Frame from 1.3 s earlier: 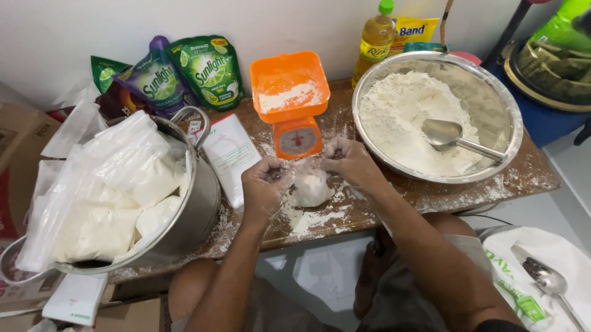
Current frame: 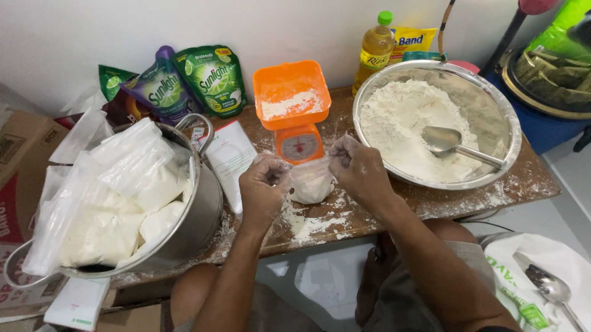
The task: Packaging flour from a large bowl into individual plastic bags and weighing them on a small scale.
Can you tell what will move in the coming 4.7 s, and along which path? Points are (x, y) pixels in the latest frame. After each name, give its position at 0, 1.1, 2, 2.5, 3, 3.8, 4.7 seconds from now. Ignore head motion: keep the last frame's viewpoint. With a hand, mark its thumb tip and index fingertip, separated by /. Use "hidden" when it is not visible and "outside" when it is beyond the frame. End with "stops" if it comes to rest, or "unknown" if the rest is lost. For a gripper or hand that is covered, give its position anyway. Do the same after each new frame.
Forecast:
left hand: (289, 175)/(288, 168) (284, 182)/(275, 187) (291, 182)/(287, 178) (291, 183)/(286, 171) (308, 189)/(311, 175) (298, 169)/(296, 169) (300, 157)/(299, 165)
right hand: (330, 160)/(331, 157) (332, 175)/(332, 169) (343, 175)/(325, 148) (330, 159)/(326, 164) (312, 187)/(312, 184) (316, 162)/(316, 169) (315, 160)/(312, 160)

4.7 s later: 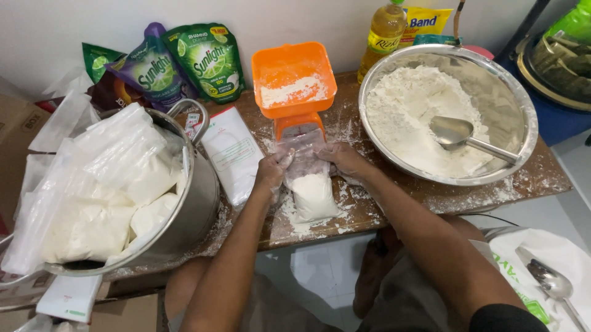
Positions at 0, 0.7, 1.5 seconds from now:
left hand: (300, 147)/(299, 155) (283, 159)/(287, 156) (292, 163)/(285, 153)

